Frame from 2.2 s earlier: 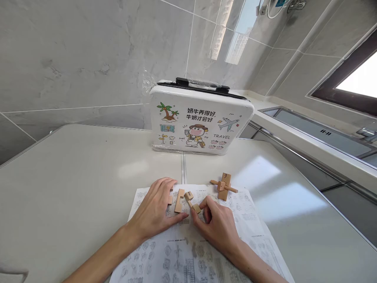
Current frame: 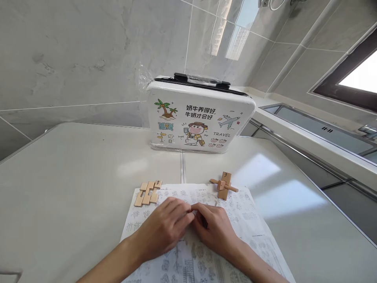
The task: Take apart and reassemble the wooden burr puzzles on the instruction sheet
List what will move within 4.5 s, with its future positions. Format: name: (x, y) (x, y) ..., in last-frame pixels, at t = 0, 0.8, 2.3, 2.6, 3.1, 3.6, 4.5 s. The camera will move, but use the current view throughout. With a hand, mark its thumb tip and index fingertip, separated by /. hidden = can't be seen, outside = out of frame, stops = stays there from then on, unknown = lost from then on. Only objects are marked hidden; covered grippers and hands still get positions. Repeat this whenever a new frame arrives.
flat wooden slat with C-shaped cutout: (224, 186) (224, 186) (224, 186) (226, 183) (223, 181) (194, 194) (183, 198)
flat wooden slat with side notch: (222, 186) (222, 186) (222, 186) (223, 183) (224, 181) (198, 197) (187, 203)
flat wooden slat with closed slot: (224, 186) (224, 186) (224, 186) (226, 180) (223, 180) (198, 197) (189, 198)
left hand: (184, 220)/(192, 220) (186, 227)/(190, 231) (186, 228)/(191, 232) (185, 228)/(191, 230) (185, 228)/(191, 230) (186, 212)/(180, 208) (183, 211)/(181, 219)
right hand: (196, 215)/(190, 217) (195, 214)/(190, 215) (211, 191)/(222, 171) (213, 189)/(227, 169) (212, 191)/(214, 181) (205, 202)/(207, 224) (199, 208)/(192, 217)

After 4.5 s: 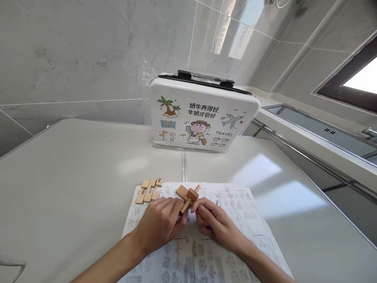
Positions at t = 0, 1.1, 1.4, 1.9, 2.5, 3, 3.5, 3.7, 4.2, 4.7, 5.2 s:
flat wooden slat with C-shaped cutout: (186, 194) (190, 194) (207, 184) (203, 190) (198, 195) stops
flat wooden slat with side notch: (189, 200) (187, 207) (188, 202) (184, 199) (184, 197) (184, 197) (186, 202) (192, 212) (188, 205) (182, 194) (180, 200)
flat wooden slat with closed slot: (193, 194) (195, 195) (193, 196) (189, 199) (188, 199) (188, 199) (191, 203) (197, 215) (205, 212) (209, 194) (203, 200)
left hand: (184, 209)/(182, 216) (186, 210)/(181, 218) (185, 210)/(181, 218) (179, 201)/(172, 220) (180, 195)/(172, 221) (181, 196)/(172, 220) (182, 199)/(174, 224) (188, 208)/(177, 234) (179, 198)/(168, 222) (180, 201)/(174, 216) (180, 206)/(169, 219)
right hand: (201, 206)/(193, 214) (206, 205)/(198, 212) (217, 195)/(209, 189) (206, 195)/(203, 191) (200, 206)/(196, 202) (200, 205)/(197, 198) (201, 215)/(205, 184) (193, 234)/(199, 191) (203, 226)/(204, 188) (199, 205)/(208, 175) (196, 217)/(202, 181)

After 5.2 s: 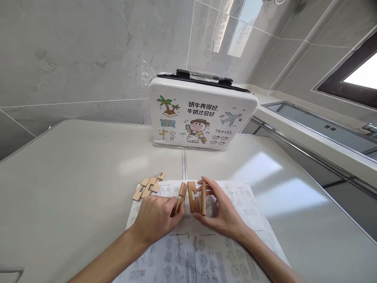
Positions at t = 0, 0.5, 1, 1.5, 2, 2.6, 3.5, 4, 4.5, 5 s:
flat wooden slat with C-shaped cutout: (193, 197) (193, 197) (188, 204) (166, 230) (141, 237) (141, 228) stops
flat wooden slat with side notch: (180, 197) (182, 194) (179, 207) (158, 221) (129, 240) (128, 229) stops
flat wooden slat with closed slot: (203, 197) (207, 196) (196, 202) (175, 225) (154, 234) (154, 230) stops
left hand: (180, 203)/(169, 216) (183, 203)/(179, 207) (192, 228)/(199, 190) (179, 244)/(189, 218) (143, 274)/(156, 249) (123, 273)/outside (131, 278)/outside (128, 273)/outside (135, 230)/(130, 218) (163, 192)/(164, 173)
right hand: (196, 214)/(202, 178) (203, 210)/(200, 180) (194, 217)/(191, 187) (200, 205)/(194, 194) (222, 230)/(211, 218) (276, 266)/(263, 256) (279, 259)/(262, 249) (277, 258)/(262, 251) (274, 260)/(260, 253) (273, 260)/(259, 251)

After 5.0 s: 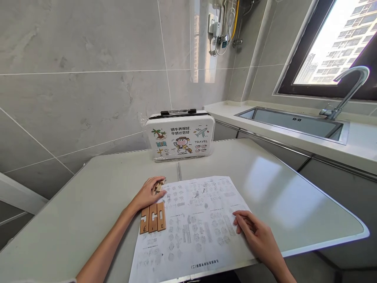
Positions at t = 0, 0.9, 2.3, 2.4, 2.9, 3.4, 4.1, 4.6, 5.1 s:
small notched wooden block with dark mark: (159, 186) (196, 219) (211, 235) (211, 235) (215, 224) (217, 223) (217, 221) (199, 231) (195, 243)
left hand: (165, 191)/(165, 179) (208, 231)/(201, 205) (199, 250)/(191, 221) (198, 250)/(191, 221) (196, 239)/(186, 216) (211, 255)/(200, 216) (193, 245)/(180, 219) (198, 253)/(187, 221) (200, 258)/(191, 223)
right hand: (237, 217)/(233, 218) (237, 216)/(233, 217) (214, 244)/(214, 236) (210, 248)/(212, 237) (214, 231)/(215, 226) (218, 230)/(217, 223) (221, 229)/(218, 220) (210, 228)/(203, 224) (203, 238)/(198, 232)

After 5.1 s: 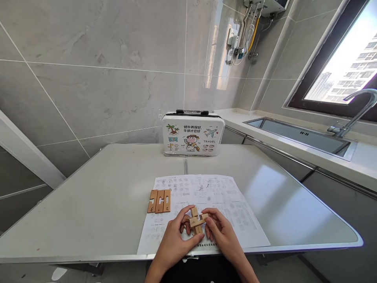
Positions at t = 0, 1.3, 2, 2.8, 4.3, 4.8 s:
small notched wooden block: (196, 219) (186, 210) (190, 212) (195, 220) (198, 224) (199, 229)
small pale notched wooden block: hidden (201, 234) (206, 221) (197, 221) (200, 221) (200, 224)
small notched wooden block with dark mark: (199, 220) (186, 208) (189, 211) (193, 219) (196, 220) (195, 224)
left hand: (201, 234)/(196, 207) (194, 219)/(184, 200) (198, 222)/(186, 204) (198, 224)/(197, 210) (204, 233)/(199, 208) (205, 245)/(199, 211)
right hand: (207, 217)/(201, 214) (194, 232)/(195, 224) (200, 220)/(199, 217) (202, 219)/(207, 227) (202, 223)/(205, 231) (203, 225)/(199, 217)

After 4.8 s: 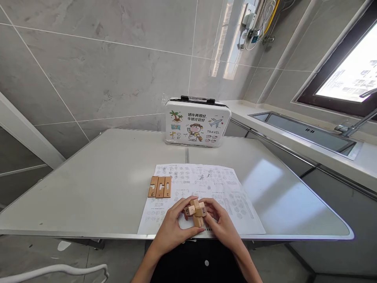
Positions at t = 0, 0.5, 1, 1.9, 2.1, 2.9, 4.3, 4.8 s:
small notched wooden block: (197, 214) (200, 215) (225, 179) (235, 175) stops
small pale notched wooden block: (199, 210) (201, 216) (224, 178) (235, 176) stops
small notched wooden block with dark mark: (194, 209) (196, 216) (224, 178) (236, 175) stops
left hand: (202, 229)/(199, 198) (203, 230)/(203, 201) (200, 223)/(200, 205) (198, 228)/(201, 216) (198, 228)/(201, 218) (199, 223)/(202, 216) (151, 193)/(153, 187) (150, 195)/(150, 195)
right hand: (202, 211)/(198, 203) (205, 208)/(206, 221) (230, 174)/(231, 185) (236, 188)/(239, 193) (222, 202)/(223, 205) (222, 202)/(222, 207) (176, 205)/(173, 202) (165, 205)/(168, 198)

